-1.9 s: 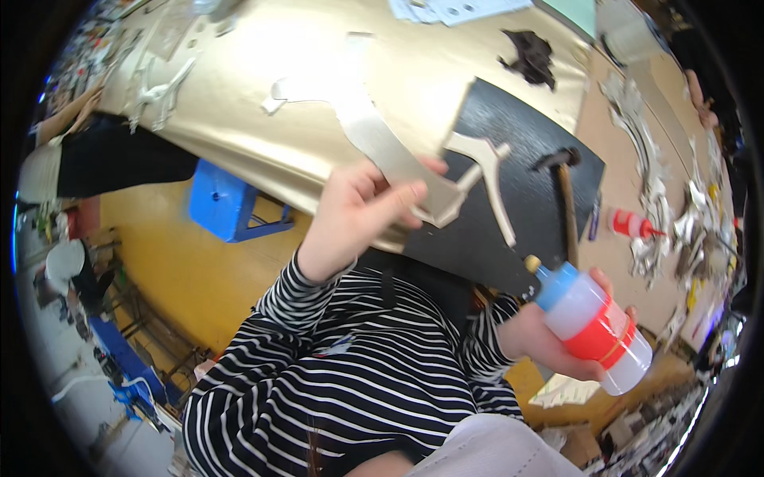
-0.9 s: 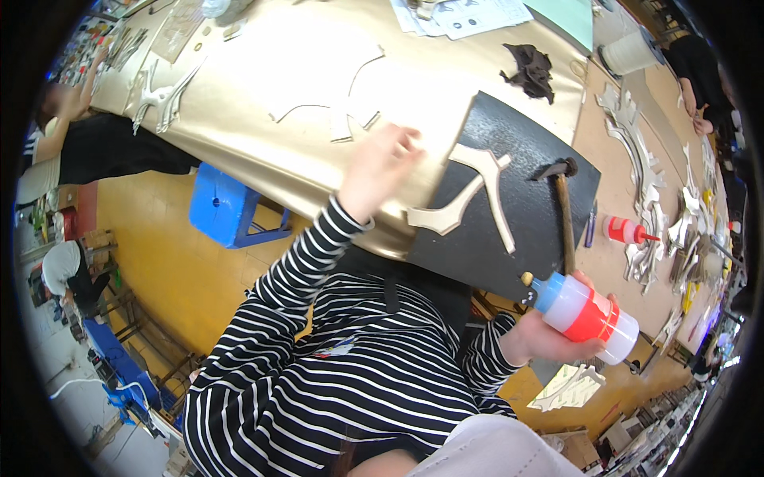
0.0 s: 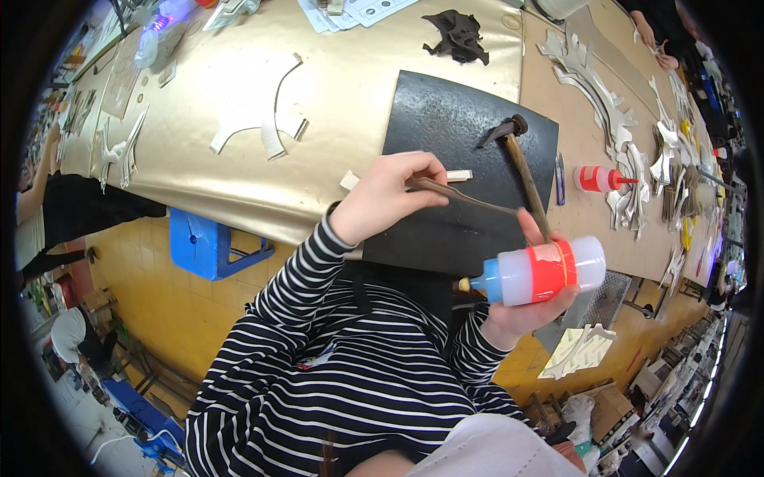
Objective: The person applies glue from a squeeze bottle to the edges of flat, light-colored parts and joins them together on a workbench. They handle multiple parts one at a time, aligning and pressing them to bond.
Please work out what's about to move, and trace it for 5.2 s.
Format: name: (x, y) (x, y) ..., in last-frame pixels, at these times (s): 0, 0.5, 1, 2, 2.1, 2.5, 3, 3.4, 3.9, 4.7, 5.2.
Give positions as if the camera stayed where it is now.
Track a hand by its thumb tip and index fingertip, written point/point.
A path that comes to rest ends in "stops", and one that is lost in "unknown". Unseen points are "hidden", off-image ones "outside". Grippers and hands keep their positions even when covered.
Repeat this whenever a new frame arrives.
squeeze glue bottle with blue cap and red label: (543, 272) (481, 269) (584, 308) (553, 317) (550, 318) (537, 326) (545, 313) (553, 297) (528, 324) (564, 284) (567, 266)
narrow curved beige leather piece: (437, 187) (444, 174) (438, 216) (435, 232) (434, 231) (431, 229) (425, 224) (420, 223) (421, 221) (390, 214) (234, 113)
left hand: (442, 205)/(438, 187) (416, 175)/(408, 128) (421, 226)/(429, 209) (418, 251)/(427, 228) (418, 250)/(427, 227) (414, 246)/(421, 223) (415, 239)/(423, 217) (410, 230)/(420, 209) (410, 232)/(421, 212) (380, 223)/(389, 206) (233, 118)/(235, 106)
right hand: (583, 286)/(556, 228) (511, 280)/(461, 206) (596, 379)/(623, 276) (546, 385)/(601, 277) (544, 388)/(601, 284) (521, 402)/(578, 292) (555, 387)/(588, 276) (581, 363)/(590, 255) (489, 386)/(572, 286) (578, 334)/(615, 259) (600, 290)/(589, 238)

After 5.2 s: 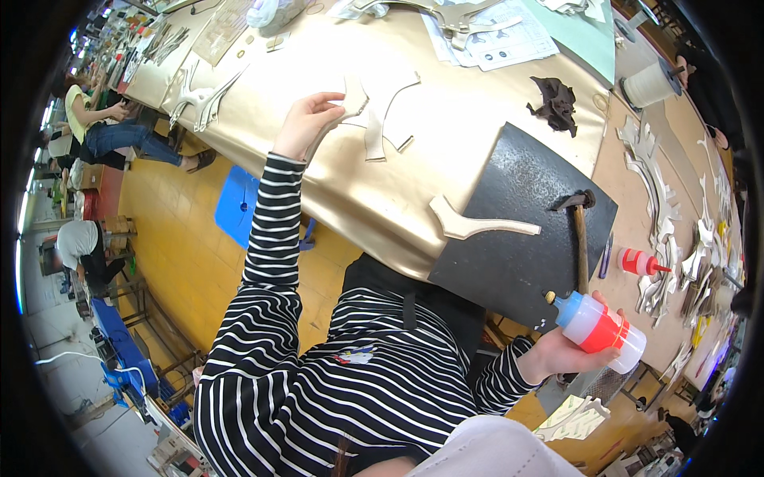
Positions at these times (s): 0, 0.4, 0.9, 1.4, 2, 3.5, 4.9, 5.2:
squeeze glue bottle with blue cap and red label: (598, 329) (600, 334) (590, 335) (591, 361) (593, 356) (595, 356) (561, 284) (552, 282)
narrow curved beige leather piece: (351, 105) (368, 113) (379, 118) stops
narrow curved beige leather piece: (457, 225) (457, 225) (465, 230) (515, 257) (520, 273) (511, 248) (341, 98) (369, 93)
left hand: (341, 109)/(344, 98) (360, 117)/(359, 102) (461, 232)/(471, 213) (503, 268)/(503, 262) (506, 285)/(498, 279) (500, 257)/(510, 249) (331, 95)/(335, 88) (362, 86)/(369, 78)
right hand: (622, 353)/(621, 310) (624, 355)/(620, 314) (613, 357)/(611, 311) (579, 419)/(635, 375) (580, 416)/(639, 371) (609, 416)/(636, 326) (590, 283)/(565, 263) (579, 271)/(548, 258)

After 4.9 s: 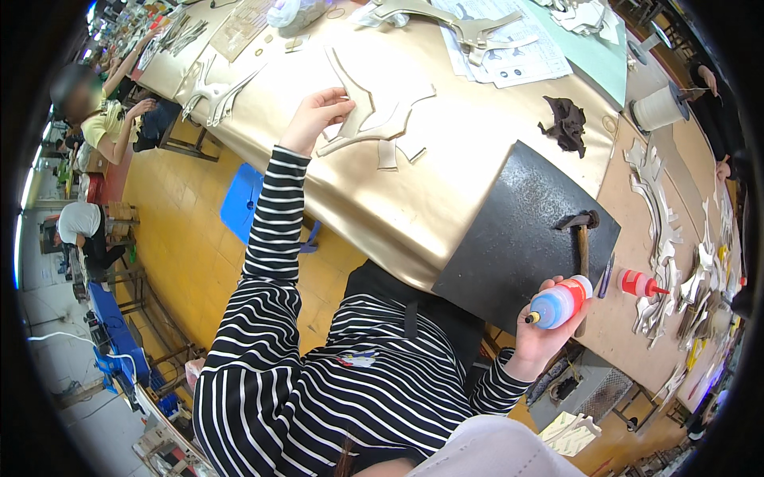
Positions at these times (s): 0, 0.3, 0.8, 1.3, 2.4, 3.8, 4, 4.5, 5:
squeeze glue bottle with blue cap and red label: (561, 302) (552, 299) (564, 300) (587, 298) (579, 289) stops
narrow curved beige leather piece: (358, 105) (385, 102) (403, 105) (363, 87) (404, 99) (413, 104) stops
left hand: (348, 102)/(351, 95) (378, 95)/(386, 87) (399, 101)/(401, 95) (361, 75)/(381, 65) (402, 96)/(405, 84) (493, 255)/(500, 252) (496, 255)/(499, 254) (503, 246)/(502, 246) (504, 245)/(504, 245)
right hand: (589, 302)/(566, 281) (579, 290)/(550, 276) (586, 295)/(563, 277) (584, 289)/(574, 268) (554, 314)/(545, 305) outside/(450, 465) outside/(453, 461) (623, 369)/(635, 353) (653, 296)/(661, 300)

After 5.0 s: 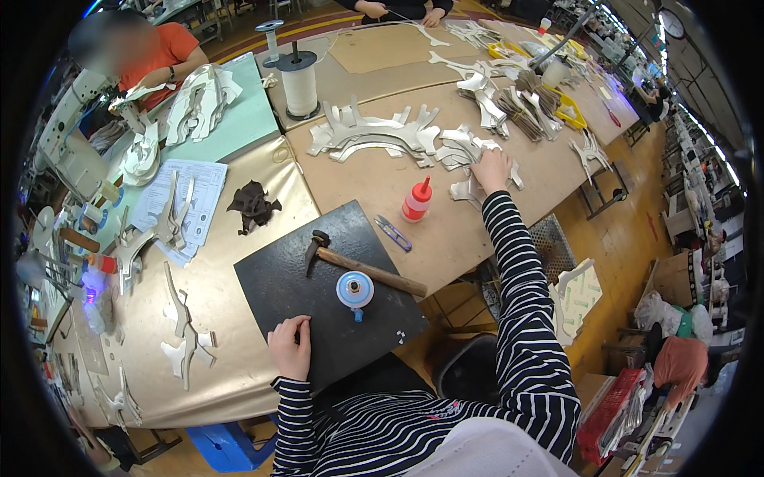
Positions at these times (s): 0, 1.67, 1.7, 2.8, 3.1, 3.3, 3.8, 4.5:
squeeze glue bottle with blue cap and red label: (355, 290) (374, 282) (374, 283) (377, 342) (375, 353) (364, 351) (351, 349) (404, 347)
wide Y-shaped beige leather piece: hidden (297, 330) (298, 330) (259, 380) (259, 379) (247, 377) (242, 358) (238, 377)
left hand: (306, 322)/(307, 321) (296, 346)/(308, 318) (300, 348)/(311, 322) (241, 398)/(243, 417) (228, 388)/(233, 407) (208, 390)/(226, 401) (264, 341)/(270, 325) (289, 374)/(280, 364)
right hand: (474, 164)/(483, 155) (387, 277)/(349, 283) (385, 276)/(348, 282) (410, 318)/(339, 321) (409, 335)/(340, 333) (390, 340)/(334, 329) (361, 349)/(332, 312) (432, 388)/(429, 295)

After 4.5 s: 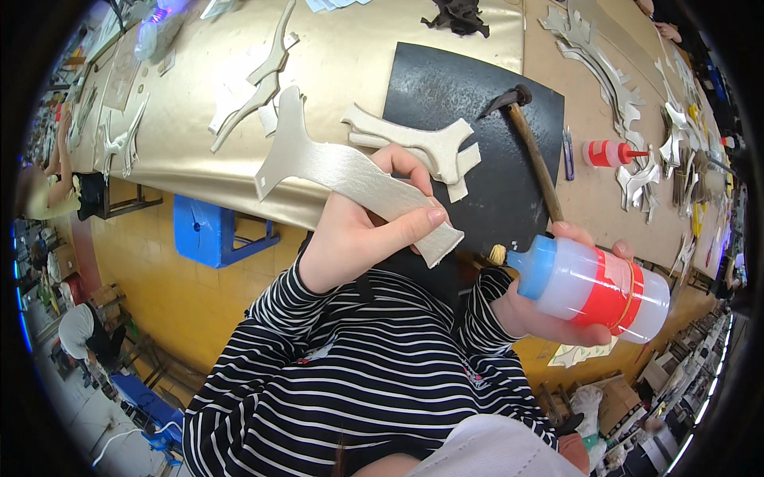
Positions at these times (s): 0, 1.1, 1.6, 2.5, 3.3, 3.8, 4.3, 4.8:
squeeze glue bottle with blue cap and red label: (593, 286) (581, 269) (578, 278) (575, 284) (569, 286) (568, 289) (563, 294) (556, 299)
wide Y-shaped beige leather piece: (343, 169) (318, 181) (318, 177) (319, 176) (317, 178) stops
right hand: (605, 352)/(630, 256) (602, 309)/(615, 232) (585, 338)/(612, 243) (582, 352)/(626, 260) (568, 356)/(612, 244) (556, 355)/(594, 237) (545, 353)/(594, 239) (539, 366)/(573, 246)

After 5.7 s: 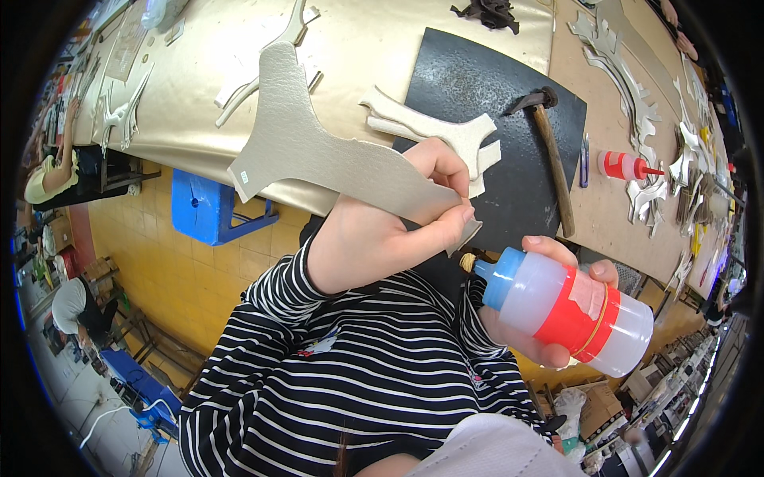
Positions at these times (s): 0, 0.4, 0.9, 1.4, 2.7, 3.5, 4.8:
squeeze glue bottle with blue cap and red label: (571, 310) (563, 315) (571, 306) (575, 298) (577, 258) (550, 251) (595, 298)
wide Y-shaped beige leather piece: (337, 163) (335, 163) (334, 160) (340, 153) (170, 81) stops
wide Y-shaped beige leather piece: (433, 128) (433, 128) (433, 128) (433, 128) (438, 131) (444, 192) (447, 124)
left hand: (463, 215)/(457, 194) (465, 214)/(455, 187) (460, 208)/(455, 191) (457, 203)/(450, 181) (437, 144)/(443, 111) (453, 167)/(469, 163) (464, 217)/(477, 183)
right hand: (547, 366)/(600, 257) (545, 370)/(601, 265) (554, 374)/(609, 263) (565, 368)/(614, 267) (593, 279)/(593, 226) (599, 284)/(555, 178) (599, 355)/(636, 273)

